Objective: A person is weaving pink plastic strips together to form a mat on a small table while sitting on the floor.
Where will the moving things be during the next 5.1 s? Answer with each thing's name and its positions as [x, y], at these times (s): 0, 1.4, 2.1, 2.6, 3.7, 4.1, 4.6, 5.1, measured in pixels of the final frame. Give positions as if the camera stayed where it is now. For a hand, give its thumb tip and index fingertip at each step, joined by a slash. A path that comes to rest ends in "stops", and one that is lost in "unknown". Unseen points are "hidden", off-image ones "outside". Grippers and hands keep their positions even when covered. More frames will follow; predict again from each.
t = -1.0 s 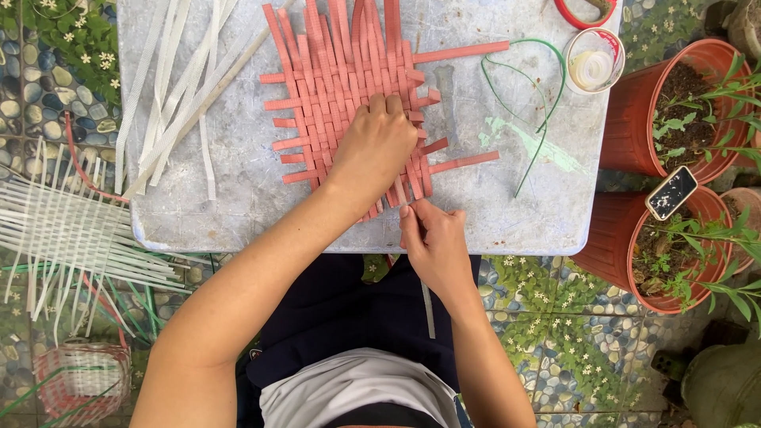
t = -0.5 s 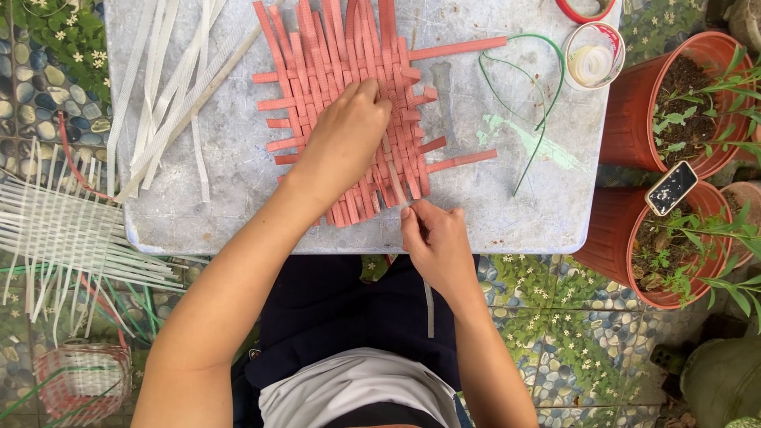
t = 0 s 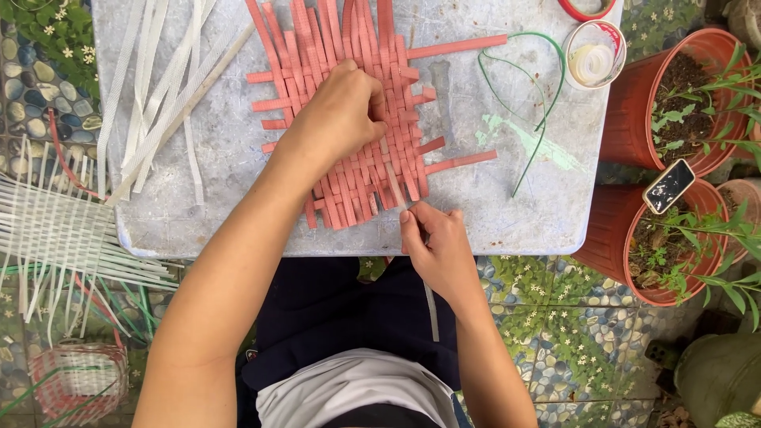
left hand: [376, 128]/[375, 129] [370, 132]/[372, 130] [367, 133]/[359, 124] [374, 134]/[362, 124] [376, 138]/[371, 129] stops
right hand: [404, 212]/[417, 247] [397, 212]/[410, 241] [394, 211]/[399, 244] [392, 213]/[396, 244] [394, 210]/[392, 240] [395, 211]/[396, 245] stops

